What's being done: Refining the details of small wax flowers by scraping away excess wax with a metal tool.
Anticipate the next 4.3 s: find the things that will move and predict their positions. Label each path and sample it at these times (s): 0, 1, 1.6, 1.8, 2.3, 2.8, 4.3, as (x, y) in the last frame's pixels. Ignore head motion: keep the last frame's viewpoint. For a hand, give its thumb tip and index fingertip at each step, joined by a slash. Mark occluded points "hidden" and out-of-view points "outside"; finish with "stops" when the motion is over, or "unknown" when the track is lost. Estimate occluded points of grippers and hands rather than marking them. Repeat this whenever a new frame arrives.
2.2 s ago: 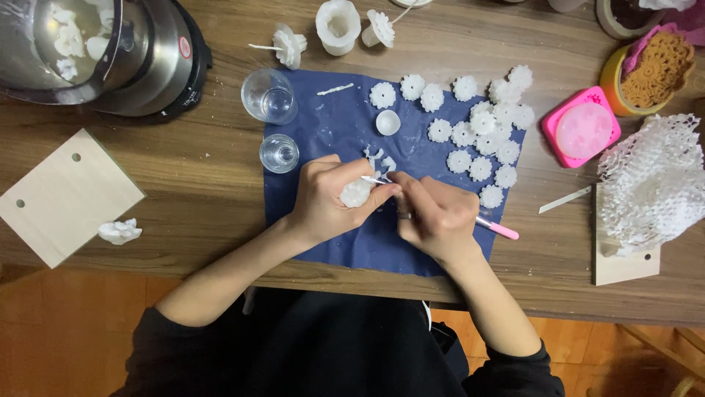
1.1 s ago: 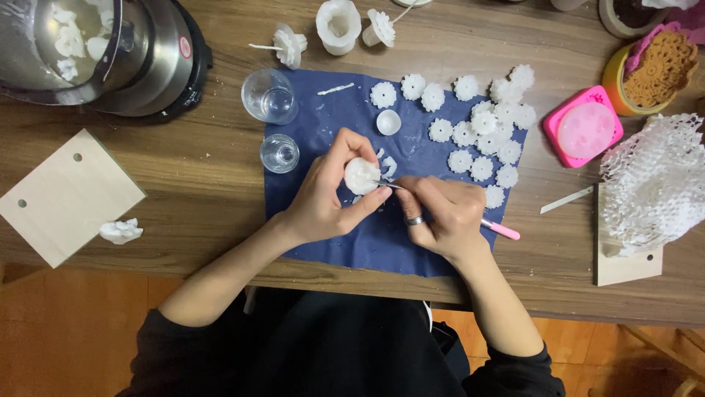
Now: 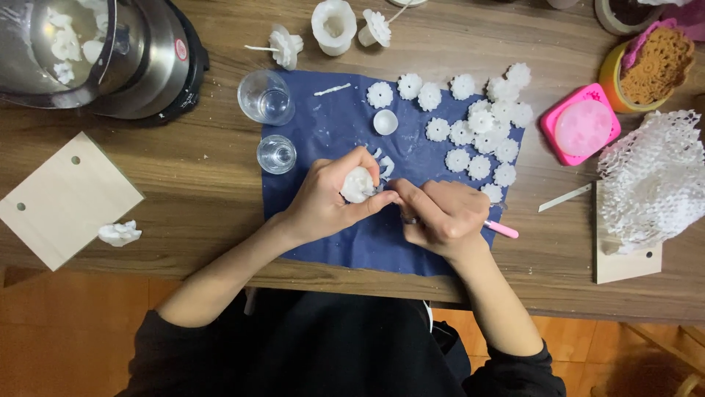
white cup-shaped wax flower: (357, 184) (356, 190) (358, 193) (362, 195) (351, 187) (352, 178) (362, 163)
thin metal scraping tool: (389, 192) (391, 191) (392, 184) (400, 181) (399, 191) (407, 191) (395, 180)
left hand: (394, 194)/(374, 186) (386, 182)/(369, 193) (392, 184)/(367, 203) (396, 201)/(383, 195) (386, 185)/(392, 181) (364, 185)/(364, 167) (390, 191)/(389, 144)
right hand: (404, 192)/(399, 193) (425, 186)/(400, 180) (420, 182)/(403, 174) (407, 180)/(406, 178) (399, 194)/(403, 191) (406, 194)/(409, 189) (400, 182)/(395, 181)

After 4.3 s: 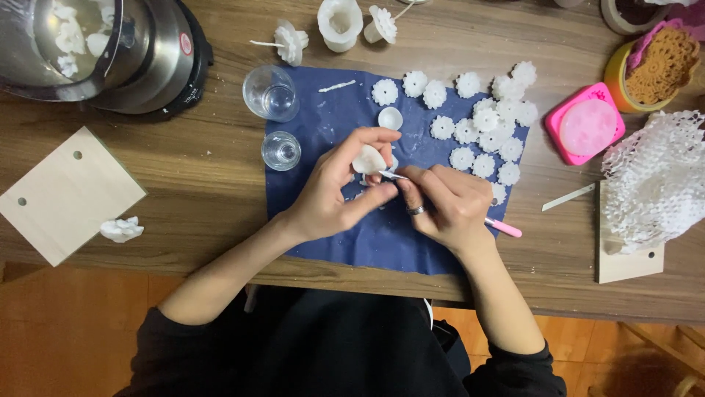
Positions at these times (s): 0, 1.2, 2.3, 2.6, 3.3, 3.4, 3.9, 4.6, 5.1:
white cup-shaped wax flower: (368, 160) (371, 167) (370, 170) (367, 178) (368, 187) (373, 182) (373, 168) (375, 150) (375, 155)
thin metal scraping tool: (400, 178) (396, 182) (400, 186) (399, 189) (400, 184) (404, 181) (408, 183) (423, 185) (401, 178)
left hand: (395, 188)/(395, 141) (403, 195)/(390, 152) (399, 181)/(378, 169) (398, 180)/(373, 182) (398, 183)/(375, 193) (404, 190)/(385, 182) (398, 196)/(398, 160) (371, 159)/(374, 133) (377, 154)/(376, 133)
right hand: (405, 180)/(400, 178) (405, 182)/(402, 185) (425, 187)/(411, 182) (430, 185)/(402, 174) (419, 181)/(403, 173) (417, 178)/(409, 172) (408, 186)/(416, 182) (399, 187)/(435, 193) (401, 180)/(400, 180)

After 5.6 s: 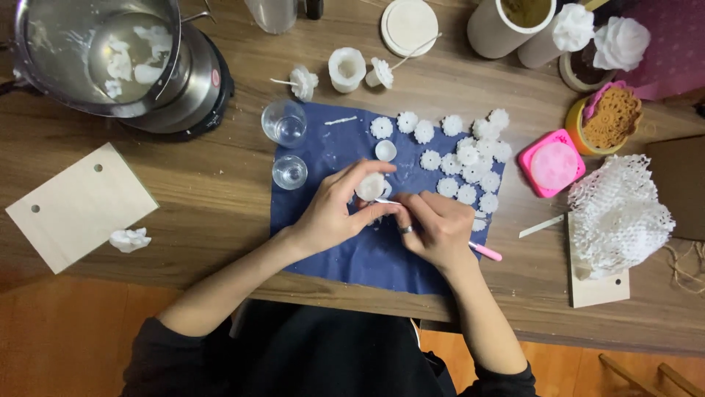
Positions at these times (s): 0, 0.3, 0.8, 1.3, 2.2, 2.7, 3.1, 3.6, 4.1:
white cup-shaped wax flower: (370, 186) (364, 192) (362, 201) (369, 202) (364, 217) (367, 213) (375, 218) (363, 203) (364, 193)
thin metal scraping tool: (393, 202) (394, 201) (390, 209) (389, 215) (388, 212) (390, 207) (397, 199) (404, 215) (401, 212)
left hand: (397, 206)/(394, 168) (396, 208)/(377, 189) (399, 214)/(374, 205) (400, 223)/(380, 204) (394, 212)/(371, 214) (392, 210)/(374, 210) (395, 230)/(391, 205) (383, 216)/(373, 191) (385, 207)/(375, 184)
right hand: (394, 205)/(397, 208) (396, 206)/(399, 206) (401, 211)/(395, 210) (396, 215)/(394, 214) (395, 212)/(389, 213) (394, 206)/(393, 213) (408, 208)/(403, 207) (404, 215)/(403, 210) (403, 214)/(394, 193)

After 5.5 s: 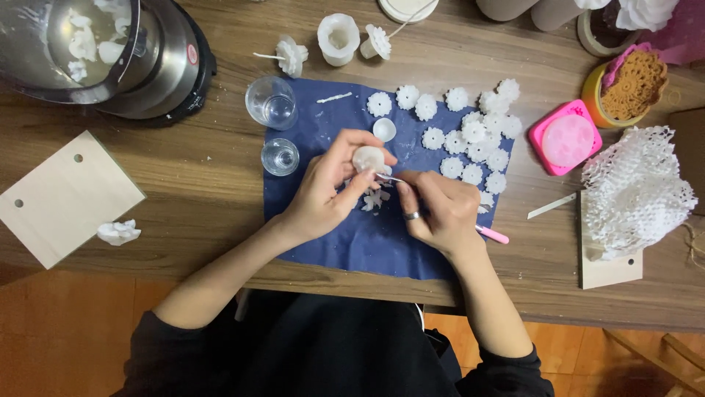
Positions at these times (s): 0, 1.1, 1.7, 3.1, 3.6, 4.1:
white cup-shaped wax flower: (368, 160) (364, 174) (369, 174) (371, 174) (365, 178) (361, 188)
left hand: (373, 171)/(380, 143) (391, 187)/(378, 174) (394, 198)/(384, 170) (393, 187)/(394, 161) (391, 188)/(378, 176) (384, 188)/(368, 192)
right hand: (402, 184)/(395, 183) (413, 197)/(400, 192) (411, 187)/(401, 190) (400, 182)/(392, 189) (396, 187)/(394, 192) (391, 192)/(390, 199)

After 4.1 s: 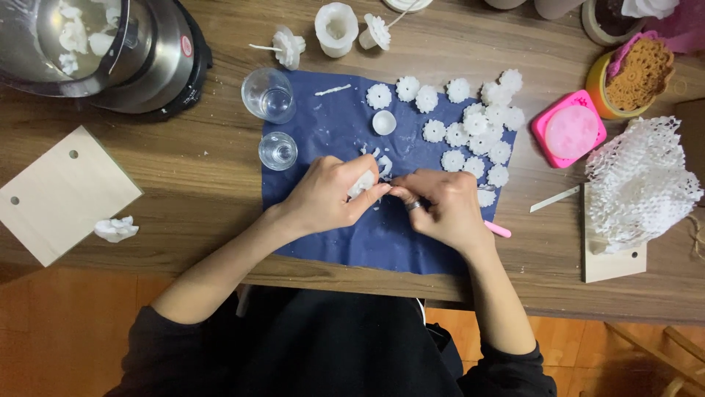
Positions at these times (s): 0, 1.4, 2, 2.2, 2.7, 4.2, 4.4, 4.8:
white cup-shaped wax flower: (360, 183) (356, 176) (367, 177) (369, 178) (366, 167) (367, 168) (371, 172) (373, 171)
left hand: (384, 183)/(368, 187) (384, 177)/(375, 184) (381, 189)/(383, 168) (386, 188)/(390, 172) (369, 175)/(386, 157) (391, 195)/(386, 160) (389, 191)/(390, 166) (391, 185)/(398, 163)
right hand: (391, 187)/(390, 194) (401, 183)/(402, 185) (404, 186)/(404, 189) (407, 181)/(410, 186) (402, 186)/(411, 190) (400, 186)/(396, 196) stops

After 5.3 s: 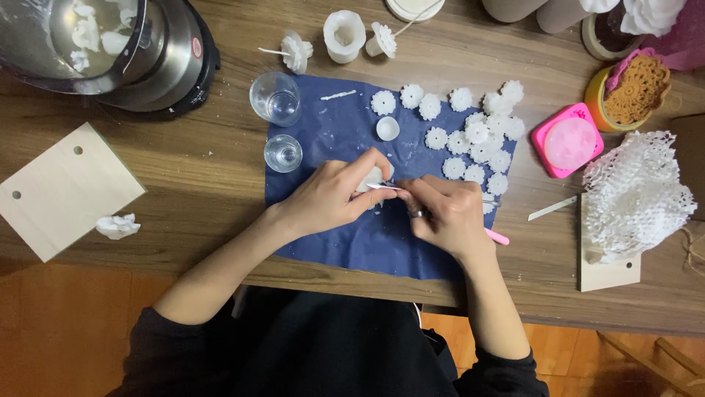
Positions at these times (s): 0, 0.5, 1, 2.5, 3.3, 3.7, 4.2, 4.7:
white cup-shaped wax flower: (370, 180) (370, 177) (367, 180) (370, 168) (369, 175) (365, 185) (360, 200) (373, 181)
left hand: (391, 192)/(386, 178) (389, 191)/(386, 174) (393, 191)/(380, 185) (391, 193)/(390, 156) (392, 193)/(388, 173) (392, 195)/(376, 195) (379, 209)/(362, 214) (383, 206)/(385, 174)

